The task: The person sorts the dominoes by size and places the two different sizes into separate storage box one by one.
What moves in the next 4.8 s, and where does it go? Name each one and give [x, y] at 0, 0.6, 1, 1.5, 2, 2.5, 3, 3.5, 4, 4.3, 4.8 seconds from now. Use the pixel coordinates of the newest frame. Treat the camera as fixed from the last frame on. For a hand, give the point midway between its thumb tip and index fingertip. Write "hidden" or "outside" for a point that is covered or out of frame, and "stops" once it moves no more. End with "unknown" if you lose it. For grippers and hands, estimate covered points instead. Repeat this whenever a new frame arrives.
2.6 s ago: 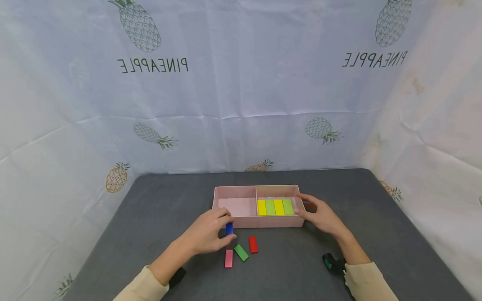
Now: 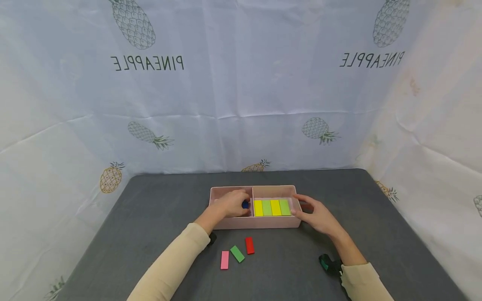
small red domino: [249, 245] [249, 245] [249, 245] [249, 245] [249, 245] [249, 245] [249, 245] [252, 251] [252, 249] [250, 246] [247, 233]
left hand: [250, 211] [251, 212] [251, 206] [250, 210] [253, 224] [254, 244] [254, 254] [256, 256] [255, 253] [253, 249] [250, 235]

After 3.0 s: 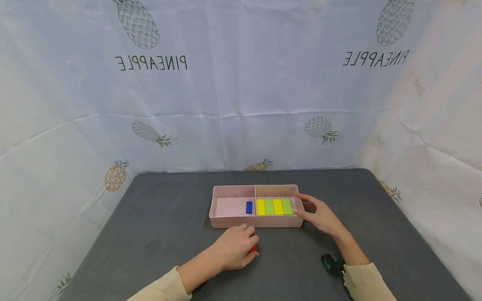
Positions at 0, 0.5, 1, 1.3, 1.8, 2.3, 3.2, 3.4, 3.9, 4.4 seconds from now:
small red domino: [254, 248] [255, 249] [255, 248] [252, 244] [249, 231] [243, 215] [241, 201] [240, 201] [242, 204] [246, 205]
left hand: [257, 253] [258, 254] [258, 252] [255, 248] [252, 233] [246, 216] [244, 203] [244, 204] [245, 209] [250, 212]

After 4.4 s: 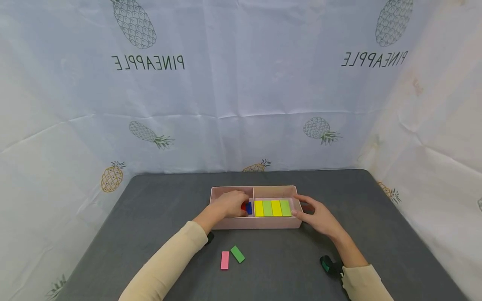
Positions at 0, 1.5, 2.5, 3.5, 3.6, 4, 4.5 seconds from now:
small green domino: [237, 254] [237, 254] [237, 254] [239, 255] [239, 255] [237, 250] [238, 242]
left hand: [248, 214] [240, 215] [240, 248] [242, 260] [242, 259] [239, 254] [240, 244]

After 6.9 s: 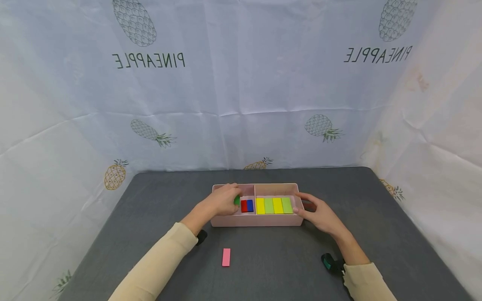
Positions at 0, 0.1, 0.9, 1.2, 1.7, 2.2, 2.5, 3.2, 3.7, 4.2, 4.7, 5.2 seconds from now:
small pink domino: [226, 257] [226, 257] [226, 257] [226, 257] [226, 257] [226, 257] [226, 257] [226, 257] [227, 258] [225, 257] [227, 244] [230, 230]
left hand: [239, 204] [240, 205] [242, 207] [241, 203] [235, 207] [235, 215] [234, 227] [230, 251] [230, 261] [228, 260] [231, 246] [233, 234]

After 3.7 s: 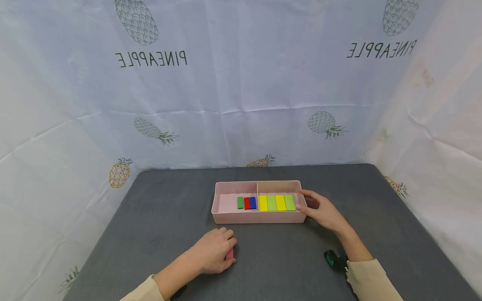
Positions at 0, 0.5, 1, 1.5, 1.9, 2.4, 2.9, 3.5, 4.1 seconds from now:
small pink domino: [230, 254] [228, 253] [230, 240] [233, 227] [234, 214] [235, 202] stops
left hand: [233, 258] [232, 257] [234, 243] [236, 231] [238, 218] [238, 203] [239, 200] [237, 205] [240, 204]

